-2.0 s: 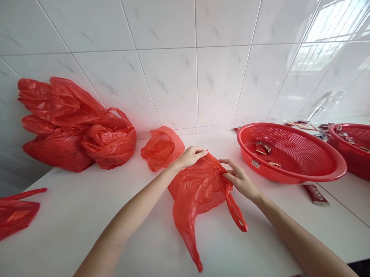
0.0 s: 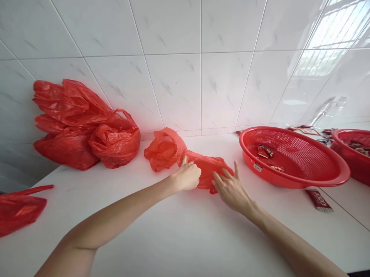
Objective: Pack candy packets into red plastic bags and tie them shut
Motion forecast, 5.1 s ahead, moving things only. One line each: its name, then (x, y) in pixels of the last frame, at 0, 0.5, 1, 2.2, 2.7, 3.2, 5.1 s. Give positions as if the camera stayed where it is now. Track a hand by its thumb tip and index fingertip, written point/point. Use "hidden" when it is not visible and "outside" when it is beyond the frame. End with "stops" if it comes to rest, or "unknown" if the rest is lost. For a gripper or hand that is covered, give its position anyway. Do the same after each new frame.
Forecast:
red plastic bag: (207, 171) (210, 180) (208, 174) (207, 177) (209, 184) (215, 190) (219, 187)
left hand: (192, 178)/(192, 186) (181, 201)/(186, 194) (191, 173)/(183, 181) (185, 187)/(191, 178) (183, 195)/(192, 184) (202, 179)/(203, 187) (214, 242)/(213, 243)
right hand: (214, 180)/(210, 180) (238, 179)/(224, 173) (232, 182)/(229, 191) (236, 184)/(228, 188) (236, 190)/(224, 183) (227, 177)/(228, 185) unknown

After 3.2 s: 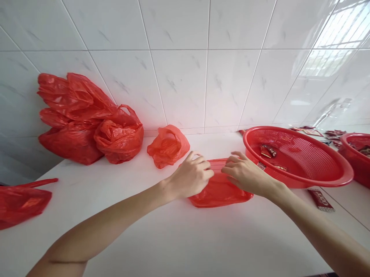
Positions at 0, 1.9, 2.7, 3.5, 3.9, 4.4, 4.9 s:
handful of red candy packets: (269, 152) (269, 152) hidden (265, 152) (266, 150) (262, 150) (261, 150)
left hand: (207, 176)/(207, 184) (218, 237)/(217, 238) (226, 249)/(218, 249) stops

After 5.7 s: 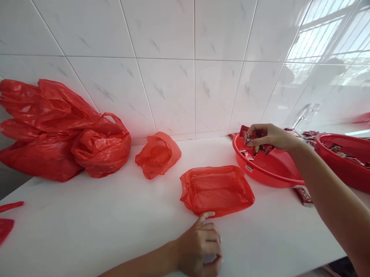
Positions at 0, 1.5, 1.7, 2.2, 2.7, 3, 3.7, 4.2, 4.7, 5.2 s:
handful of red candy packets: (256, 142) (219, 198) (219, 195) (217, 192) (216, 191) (214, 189) (213, 190) (215, 190) (216, 193) (216, 193)
left hand: (221, 260)/(217, 262) (212, 187)/(212, 188) (210, 183)/(210, 192) (206, 189)/(208, 177) (213, 186)/(214, 183) (216, 189)/(214, 181) (216, 190)/(213, 182) (213, 185)/(214, 183) (214, 192)/(212, 183) (215, 193)/(214, 189)
right hand: (245, 147)/(250, 141) (216, 189)/(209, 176) (215, 186)/(210, 180) (215, 184)/(215, 185) (215, 185)/(217, 184) (213, 184)/(216, 190) (212, 185)/(213, 191) (212, 186)/(215, 189) (214, 190)/(211, 190) (215, 193)/(213, 193)

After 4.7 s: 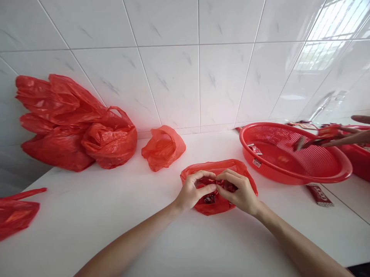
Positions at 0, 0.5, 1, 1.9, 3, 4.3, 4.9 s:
left hand: (217, 186)/(216, 177) (218, 188)/(217, 183) (216, 182)/(215, 178) (213, 177)/(211, 173) (213, 175)/(210, 167) (212, 169)/(214, 181) (210, 168)/(211, 177)
right hand: (217, 184)/(215, 183) (218, 187)/(216, 187) (218, 182)/(219, 182) (227, 165)/(225, 171) (220, 171)/(215, 168) (215, 185)/(215, 181) (218, 179)/(217, 178)

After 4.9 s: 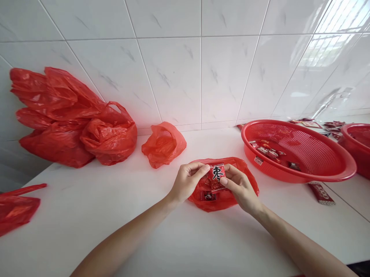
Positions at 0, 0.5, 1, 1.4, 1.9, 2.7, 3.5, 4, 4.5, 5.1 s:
red plastic bag: (219, 189) (219, 189) (219, 189) (219, 189) (219, 189) (222, 182) (219, 182) (217, 166) (216, 167) hidden
handful of red candy packets: (216, 180) (218, 182) (215, 182) (212, 183) (212, 182) (217, 180) (222, 180) (221, 166) hidden hidden
left hand: (212, 166)/(213, 175) (214, 169)/(216, 179) (199, 176)/(204, 172) (195, 177)/(197, 179) (196, 179)/(195, 177) (213, 182)/(212, 176) (197, 185)/(192, 190) (170, 159)/(186, 152) (162, 148)/(174, 142) (171, 120)/(171, 108)
right hand: (220, 176)/(219, 176) (224, 168)/(226, 177) (225, 170)/(224, 169) (218, 183)/(211, 175) (220, 184)/(212, 177) (230, 172)/(222, 169) (238, 178)/(229, 166) (255, 157)/(246, 146) (256, 153)/(257, 139) (286, 109)/(283, 101)

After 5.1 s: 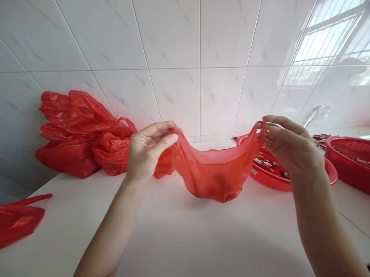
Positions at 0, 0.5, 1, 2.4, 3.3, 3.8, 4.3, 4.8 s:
red plastic bag: (215, 173) (212, 181) (211, 177) (216, 174) (228, 194) (225, 193) (223, 194) (219, 190)
left hand: (178, 136)/(178, 127) (228, 138)/(223, 131) (212, 135)/(207, 124) (194, 147)/(185, 159) (223, 158)/(224, 164) (220, 161)/(218, 163) (227, 179)/(224, 184) (220, 169)/(223, 172)
right hand: (266, 127)/(264, 121) (225, 141)/(224, 120) (228, 152)/(222, 159) (237, 159)/(230, 157) (224, 170)/(236, 178) (223, 181)/(231, 181) (227, 175)/(223, 170) (229, 170)/(225, 167)

